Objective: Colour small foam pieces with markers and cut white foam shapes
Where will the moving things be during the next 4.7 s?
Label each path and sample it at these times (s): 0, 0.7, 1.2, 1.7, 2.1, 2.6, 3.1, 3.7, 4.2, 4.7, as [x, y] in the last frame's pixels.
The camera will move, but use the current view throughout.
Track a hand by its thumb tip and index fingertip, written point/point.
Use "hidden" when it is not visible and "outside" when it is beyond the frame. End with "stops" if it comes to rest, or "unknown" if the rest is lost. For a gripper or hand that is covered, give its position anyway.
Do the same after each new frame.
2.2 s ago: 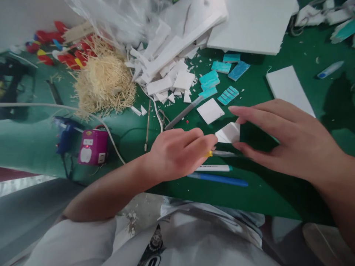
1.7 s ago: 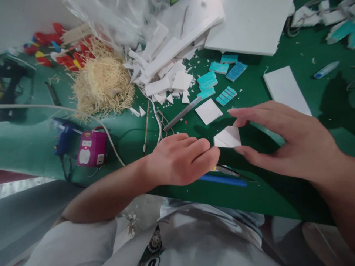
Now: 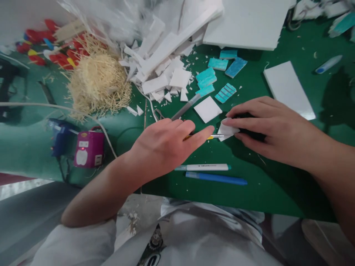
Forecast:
yellow utility knife: [206, 137] [214, 139] [213, 142] [203, 143] [194, 146] [191, 142] hidden hidden hidden hidden
angular white foam piece: [228, 131] [228, 131] [227, 130] [227, 132] [226, 132] [238, 115] [232, 125] [228, 133] [227, 132] [231, 130]
left hand: [192, 134]/[206, 130] [193, 137]/[210, 132] [200, 145]/[223, 138] [191, 147]/[215, 141] [183, 147]/[209, 142] [185, 146]/[204, 141] [224, 134]/[214, 134] [219, 141]/[208, 144] [220, 138]/[207, 141] [227, 130]/[207, 136]
right hand: [237, 129]/[221, 128] [238, 130]/[218, 130] [236, 132]/[218, 133] [235, 132]/[219, 130] [235, 132]/[219, 131] [246, 125]/[238, 99] [236, 135]/[230, 105] [236, 136]/[223, 124] [230, 140]/[222, 120] [236, 131]/[228, 132]

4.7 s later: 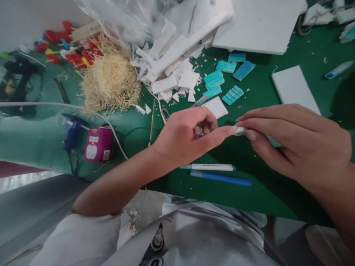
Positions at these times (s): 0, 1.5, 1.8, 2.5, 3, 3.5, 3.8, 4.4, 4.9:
angular white foam piece: [239, 131] [240, 144] [240, 144] [235, 133] [237, 133] [238, 137] [237, 143] [269, 126] [259, 120]
left hand: [235, 130]/[214, 135] [230, 144]/[226, 152] [229, 144]/[227, 151] [227, 126]/[215, 138] [233, 134]/[230, 137] [232, 138]/[232, 145] [234, 137]/[231, 144] [221, 119]/[217, 124] [186, 92]/[190, 87]
right hand: [243, 132]/[236, 133] [231, 140]/[234, 152] [232, 139]/[234, 154] [233, 144]/[227, 126] [240, 137]/[230, 140] [239, 138]/[238, 144] [237, 136]/[242, 144] [262, 114]/[269, 117] [255, 108]/[258, 109]

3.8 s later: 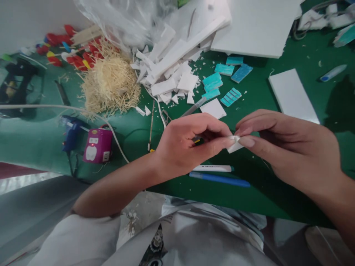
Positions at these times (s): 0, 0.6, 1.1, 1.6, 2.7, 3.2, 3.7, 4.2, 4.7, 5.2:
yellow utility knife: hidden hidden [182, 144] hidden [203, 130] [217, 129] [224, 133] [225, 134] [221, 137] [226, 131]
angular white foam piece: [235, 144] [265, 128] [256, 122] [238, 135] [240, 129] [236, 134] stops
left hand: [231, 139]/[229, 145] [218, 121]/[215, 126] [185, 95]/[189, 89] [223, 133]/[227, 138] [188, 140]/[192, 136] [198, 146]/[212, 129] [206, 155]/[221, 136] [206, 157]/[220, 138] [197, 162]/[216, 141] [209, 155]/[221, 136]
right hand: [234, 138]/[239, 145] [258, 116]/[265, 120] [252, 110]/[255, 111] [237, 127]/[235, 128] [244, 134]/[234, 121] [238, 134]/[235, 129] [235, 131]/[235, 127] [236, 133]/[236, 132] [236, 132]/[239, 132] [239, 131]/[241, 133]

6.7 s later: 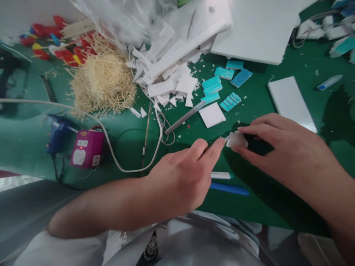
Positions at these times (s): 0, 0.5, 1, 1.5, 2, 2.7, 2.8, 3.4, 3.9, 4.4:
yellow utility knife: [226, 139] [222, 146] [201, 152] [199, 167] stops
angular white foam piece: [237, 140] [237, 140] [240, 139] [235, 145] [230, 148] [253, 122] [253, 122] [254, 121] [244, 128] [235, 135]
white foam square: [212, 115] [212, 115] [212, 115] [212, 115] [212, 115] [212, 115] [212, 115] [216, 114] [214, 122] [211, 123]
left hand: [208, 163]/[222, 141] [198, 170]/[218, 148] [187, 160]/[208, 147] [215, 158]/[213, 147] [220, 146]/[219, 150] [174, 102]/[171, 105] [184, 112]/[186, 107] [204, 123]/[207, 113] [210, 129]/[211, 114] [200, 131]/[209, 116]
right hand: [237, 139]/[238, 138] [235, 139]/[239, 139] [241, 137]/[240, 127] [243, 144]/[233, 121] [235, 147]/[222, 124] [254, 121]/[251, 108] [260, 116]/[259, 102] [249, 123]/[255, 108] [245, 129]/[242, 112] [238, 138]/[227, 118]

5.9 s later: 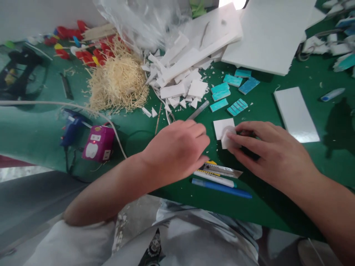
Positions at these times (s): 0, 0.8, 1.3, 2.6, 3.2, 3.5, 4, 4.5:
angular white foam piece: [228, 137] [229, 139] [233, 140] [236, 137] [227, 137] stops
left hand: [205, 152]/[201, 147] [211, 143]/[213, 136] [217, 136]/[222, 128] [209, 132]/[218, 118] [218, 141]/[225, 124] [218, 141]/[224, 126] [219, 141]/[223, 129] [217, 141]/[221, 129]
right hand: [233, 144]/[227, 139] [233, 144]/[229, 139] [240, 143]/[231, 133] [241, 141]/[232, 133] [231, 142]/[223, 136] [230, 142]/[225, 137] [235, 141]/[230, 133] [243, 137]/[238, 129]

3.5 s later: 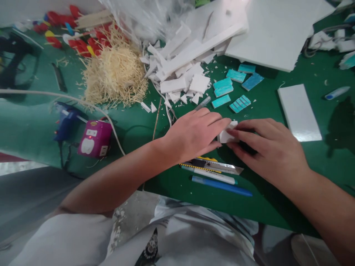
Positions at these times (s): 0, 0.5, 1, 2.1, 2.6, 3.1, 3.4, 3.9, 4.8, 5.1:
yellow utility knife: [206, 165] [206, 165] [206, 165] [206, 165] [206, 165] [206, 165] [206, 165] [206, 165] [209, 164] [188, 154]
left hand: [219, 139]/[226, 123] [220, 138]/[224, 127] [219, 138]/[223, 127] [220, 138]/[222, 127] [220, 140]/[225, 123] [219, 139]/[222, 124] [217, 138]/[224, 126] [217, 138]/[223, 127] [190, 158]/[205, 156] [170, 161]/[188, 148]
right hand: [232, 140]/[227, 135] [237, 138]/[231, 130] [246, 135]/[240, 126] [235, 138]/[237, 136] [235, 138]/[235, 138] [237, 139]/[232, 139] [237, 139]/[232, 139] [237, 138]/[233, 138] [237, 139]/[230, 137] [236, 138]/[234, 134]

